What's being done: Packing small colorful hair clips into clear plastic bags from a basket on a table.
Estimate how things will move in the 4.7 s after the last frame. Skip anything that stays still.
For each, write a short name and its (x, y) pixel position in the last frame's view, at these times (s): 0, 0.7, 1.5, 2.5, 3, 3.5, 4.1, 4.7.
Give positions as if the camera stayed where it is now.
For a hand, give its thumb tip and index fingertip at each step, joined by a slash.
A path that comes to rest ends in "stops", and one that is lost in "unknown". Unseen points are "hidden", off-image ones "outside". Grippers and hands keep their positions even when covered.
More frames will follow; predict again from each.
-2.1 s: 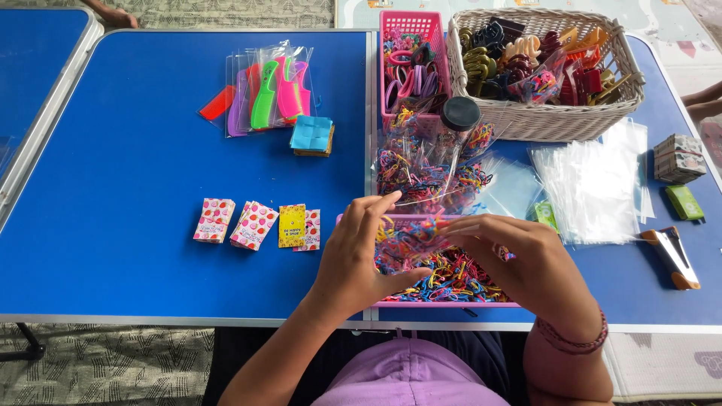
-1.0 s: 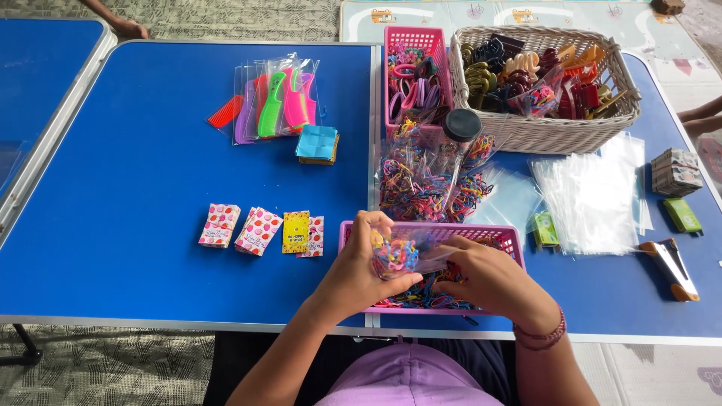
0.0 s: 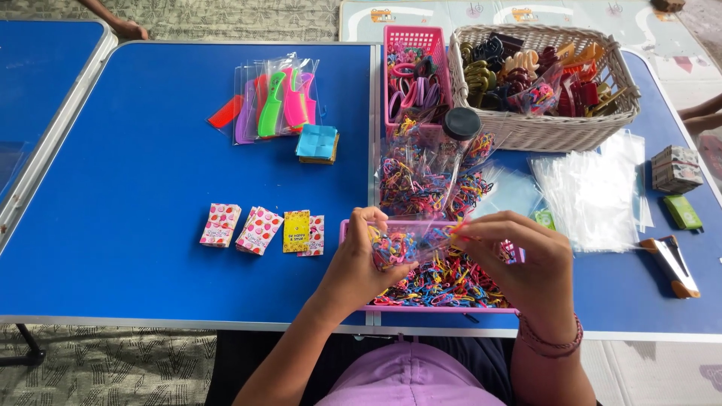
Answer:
clear plastic bag of colorful hair ties: (404, 245) (388, 237) (405, 245) (407, 250) (408, 250) (405, 251) (407, 247) (401, 252)
right hand: (457, 242)/(458, 236) (452, 247)/(444, 240) (484, 250)/(480, 244) (464, 259)/(469, 222) (453, 258)/(447, 245) (447, 272)/(455, 274) (456, 254)/(455, 247) (436, 302)/(421, 259)

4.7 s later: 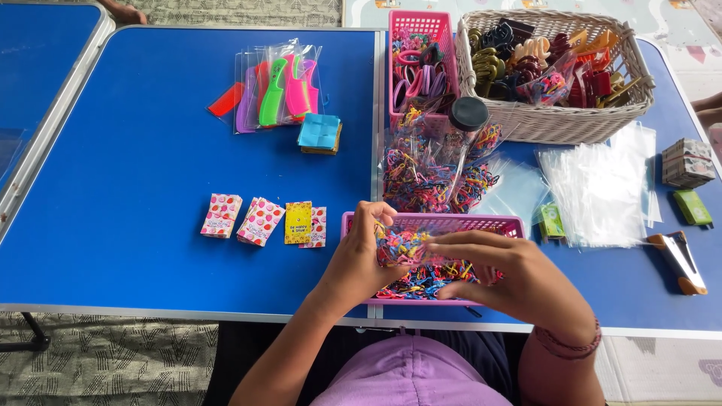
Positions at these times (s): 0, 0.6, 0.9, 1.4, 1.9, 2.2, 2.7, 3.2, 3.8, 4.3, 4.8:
left hand: (411, 267)/(391, 220) (419, 276)/(406, 235) (416, 269)/(398, 232) stops
right hand: (442, 298)/(427, 254) (443, 278)/(430, 259) (477, 242)/(470, 233) (443, 273)/(444, 271) (484, 244)/(480, 235) (464, 253)/(461, 247) (466, 259)/(454, 250) (443, 268)/(459, 279) (440, 273)/(440, 273) (467, 261)/(463, 252) (487, 250)/(486, 247)

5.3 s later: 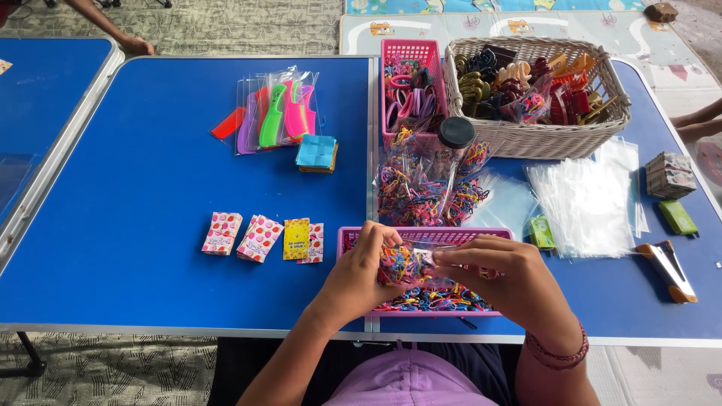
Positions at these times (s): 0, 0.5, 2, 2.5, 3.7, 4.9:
right hand: (442, 277)/(436, 258) (458, 259)/(454, 259) (431, 288)/(458, 286) (436, 281)/(465, 286) (457, 267)/(452, 264) (462, 264)/(443, 251)

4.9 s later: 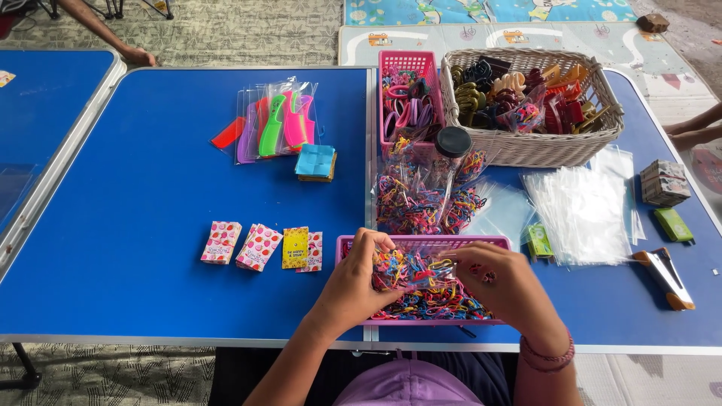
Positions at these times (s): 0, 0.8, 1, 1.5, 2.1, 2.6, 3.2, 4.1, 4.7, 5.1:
clear plastic bag of colorful hair ties: (406, 270) (407, 268) (404, 267) (405, 270) (402, 267) (401, 272) (406, 271) (399, 257) stops
left hand: (407, 291)/(390, 252) (405, 292)/(388, 251) (404, 290)/(389, 249) (409, 296)/(393, 252) (410, 290)/(388, 250) (402, 289)/(399, 240) (420, 299)/(410, 236) (405, 280)/(382, 242) stops
right hand: (460, 271)/(441, 259) (459, 273)/(459, 279) (473, 263)/(466, 253) (436, 275)/(435, 267) (439, 303)/(428, 269) (440, 288)/(420, 279) (438, 287)/(416, 280) (427, 295)/(427, 270) (477, 253)/(469, 243) (445, 261)/(434, 253)

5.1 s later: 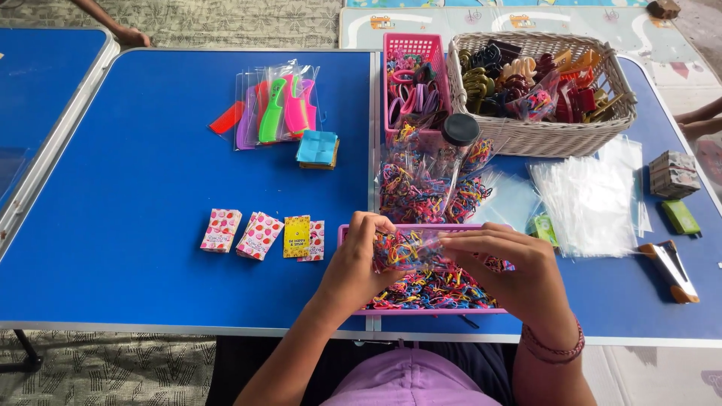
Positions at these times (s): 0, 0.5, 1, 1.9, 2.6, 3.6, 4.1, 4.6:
right hand: (453, 254)/(441, 246) (426, 275)/(431, 258) (425, 293)/(416, 273) (480, 261)/(485, 251) (467, 250)/(459, 245) (473, 257)/(466, 253) (464, 270)/(459, 264) (455, 270)/(448, 257)

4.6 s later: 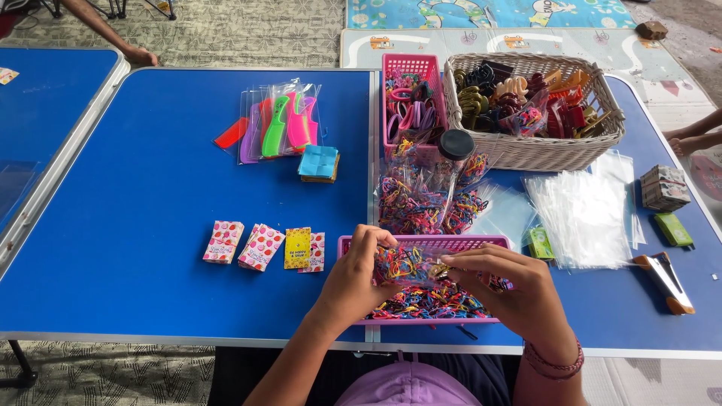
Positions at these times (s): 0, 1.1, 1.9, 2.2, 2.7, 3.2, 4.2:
right hand: (452, 277)/(445, 264) (452, 274)/(442, 268) (454, 262)/(446, 255) (454, 268)/(459, 269) (457, 275)/(457, 276) (465, 266)/(459, 253) (467, 273)/(461, 271)

